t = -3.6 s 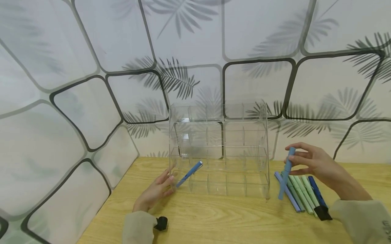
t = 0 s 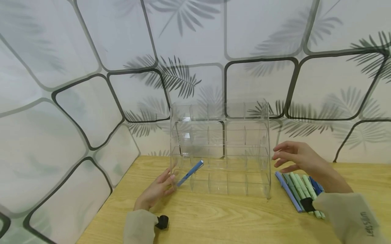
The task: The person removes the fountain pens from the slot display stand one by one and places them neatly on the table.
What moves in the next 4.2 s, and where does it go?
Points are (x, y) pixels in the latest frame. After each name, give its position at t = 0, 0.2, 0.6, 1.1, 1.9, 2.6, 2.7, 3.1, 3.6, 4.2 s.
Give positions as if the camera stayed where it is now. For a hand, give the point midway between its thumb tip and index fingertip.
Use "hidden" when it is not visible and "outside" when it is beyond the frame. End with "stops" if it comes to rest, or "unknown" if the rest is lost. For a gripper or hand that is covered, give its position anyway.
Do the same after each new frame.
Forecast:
right hand: (274, 151) (267, 151) (246, 156) (226, 162) (207, 165) (200, 167) (200, 166) (200, 168) (195, 171) (202, 167)

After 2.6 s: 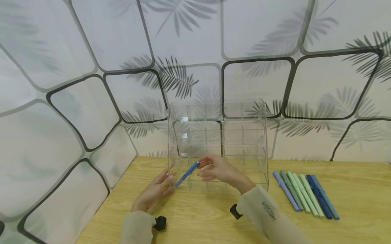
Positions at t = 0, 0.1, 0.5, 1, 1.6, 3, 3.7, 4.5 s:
bright blue fountain pen: (188, 174) (187, 174) (187, 176) (187, 177) (192, 173) (216, 169) (235, 177) (262, 178)
right hand: (198, 167) (197, 166) (198, 168) (193, 171) (200, 168) (224, 162) (239, 157) (257, 153)

